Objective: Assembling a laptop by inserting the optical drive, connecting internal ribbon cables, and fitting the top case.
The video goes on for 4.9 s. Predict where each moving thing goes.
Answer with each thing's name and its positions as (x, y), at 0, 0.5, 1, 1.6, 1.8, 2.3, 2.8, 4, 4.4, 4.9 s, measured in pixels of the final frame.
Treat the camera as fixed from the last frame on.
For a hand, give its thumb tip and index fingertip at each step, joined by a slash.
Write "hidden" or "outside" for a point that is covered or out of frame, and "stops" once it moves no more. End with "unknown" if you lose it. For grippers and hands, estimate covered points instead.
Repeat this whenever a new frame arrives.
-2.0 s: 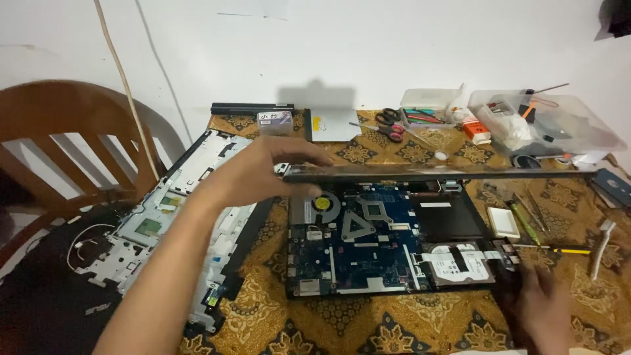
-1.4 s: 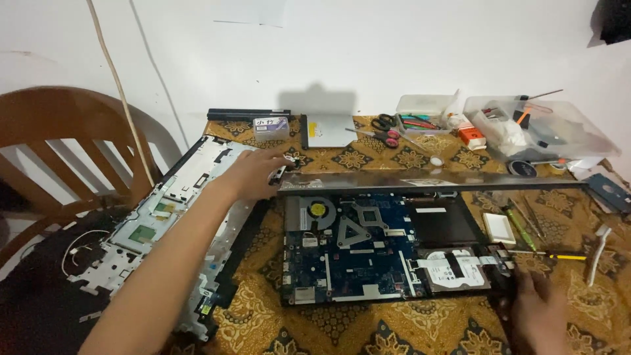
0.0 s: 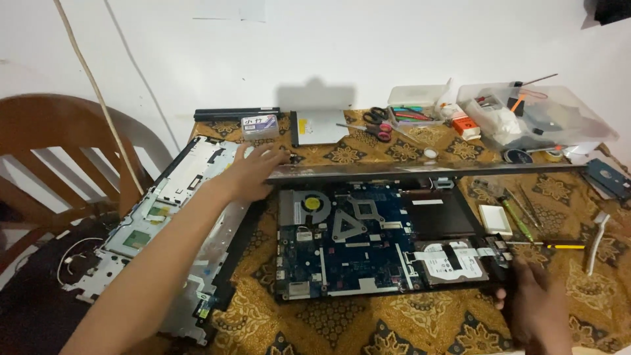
black Acer laptop with exposed motherboard: (388, 235) (390, 237) (389, 238) (385, 237) (384, 229) (377, 212) (376, 225) (371, 228) stops
left hand: (264, 186)/(289, 159) (271, 198)/(296, 162) (275, 177)/(285, 156) (262, 206)/(293, 171) (262, 180)/(286, 163) (268, 151)/(281, 140) (265, 177)/(281, 161) (282, 220)/(284, 211) (298, 226)/(298, 215) (297, 231)/(298, 217)
right hand: (519, 259)/(505, 275) (520, 258)/(505, 272) (516, 260)/(504, 278) (504, 264)/(488, 269) (509, 263)/(493, 268) (499, 256)/(487, 259) (495, 266)/(484, 258) (430, 212)/(426, 204) (446, 207)/(445, 197) (442, 207)/(446, 204)

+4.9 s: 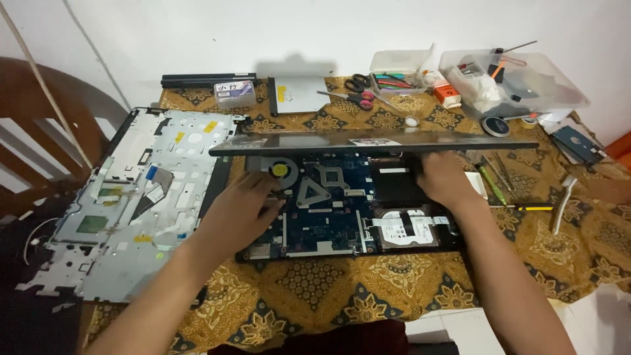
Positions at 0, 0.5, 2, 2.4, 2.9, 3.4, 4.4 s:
left hand: (277, 201)/(277, 187) (276, 204)/(278, 189) (277, 204)/(279, 189) (276, 204)/(278, 189) (277, 203)/(279, 187) (275, 202)/(281, 189) (251, 193)/(261, 184)
right hand: (423, 175)/(426, 172) (420, 173)/(420, 172) (421, 178)/(422, 168) (398, 190)/(397, 180) (400, 177)/(401, 173) (405, 174)/(408, 169) (399, 169)/(411, 182)

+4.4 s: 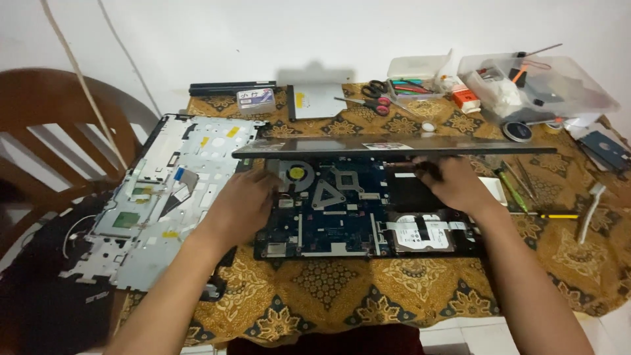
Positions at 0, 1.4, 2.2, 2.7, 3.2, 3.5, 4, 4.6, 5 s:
left hand: (270, 194)/(279, 186) (243, 200)/(273, 189) (248, 202)/(282, 174) (252, 190)/(289, 174) (254, 176)/(288, 160) (252, 184)/(296, 163) (279, 186)/(302, 163) (273, 191)/(310, 173) (283, 195)/(307, 180)
right hand: (415, 172)/(427, 186) (422, 177)/(411, 166) stops

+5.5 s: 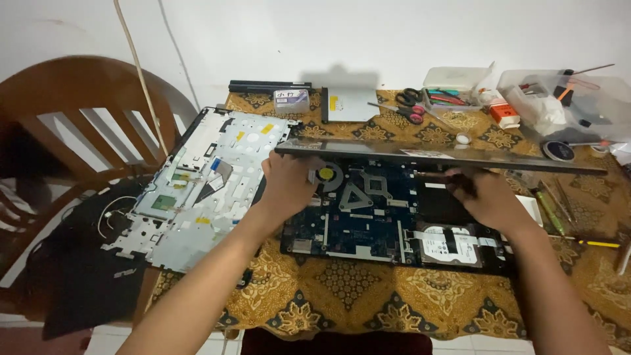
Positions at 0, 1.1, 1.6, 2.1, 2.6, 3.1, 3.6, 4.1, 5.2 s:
left hand: (304, 178)/(323, 168) (306, 184)/(326, 173) (323, 197)/(351, 199) (327, 191)/(356, 193) (324, 190)/(344, 182) (333, 193)/(341, 182) (337, 190)/(341, 184) (316, 173)/(323, 174) (315, 179)/(312, 178)
right hand: (457, 192)/(444, 177) (452, 190)/(443, 176) (442, 196)/(429, 185) (428, 203)/(417, 186) (430, 202)/(427, 195) (432, 202)/(429, 213) (425, 202)/(426, 217) (459, 190)/(456, 198) (516, 221)/(525, 196)

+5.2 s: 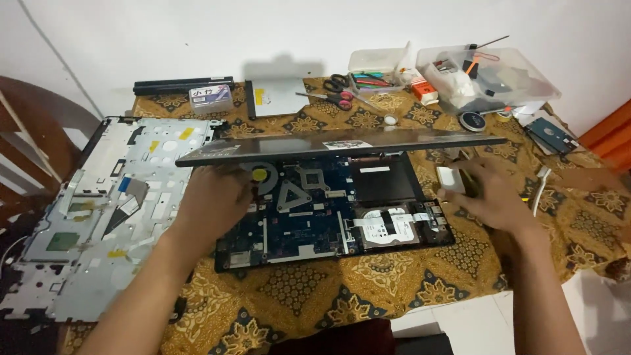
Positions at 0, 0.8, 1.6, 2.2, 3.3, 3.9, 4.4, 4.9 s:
black Acer laptop with exposed motherboard: (333, 202) (336, 202) (337, 200) (335, 182) (334, 178) (336, 185) (340, 205) (349, 194)
small white tray: (451, 180) (472, 174) (479, 170) stops
green-handled tool: (468, 181) hidden (497, 174) stops
left hand: (246, 185)/(243, 184) (247, 189)/(243, 190) (208, 170)/(188, 144) (226, 111)/(172, 142) (205, 93)/(200, 96) (228, 115)/(219, 122) (211, 165)/(225, 136) (192, 186)/(227, 141)
right hand: (444, 194)/(449, 168) (465, 185)/(473, 155) (431, 195)/(436, 211) (468, 174)/(448, 192) (406, 192)/(374, 175) (486, 207)/(431, 206) (458, 202)/(445, 196) unknown

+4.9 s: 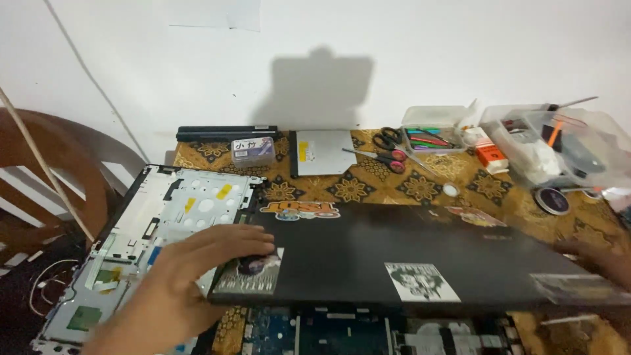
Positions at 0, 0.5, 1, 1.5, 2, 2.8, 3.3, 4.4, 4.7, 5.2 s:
black Acer laptop with exposed motherboard: (394, 276) (391, 278) (392, 276) (384, 274) (380, 310) stops
silver optical drive: (322, 152) (322, 152) (332, 149) (312, 119) (232, 149) outside outside outside outside outside
left hand: (222, 290)/(268, 245) (322, 174)/(313, 144) (344, 158)/(302, 121) (309, 106)/(302, 101) (181, 155)/(137, 62) outside outside outside outside outside/(362, 348)

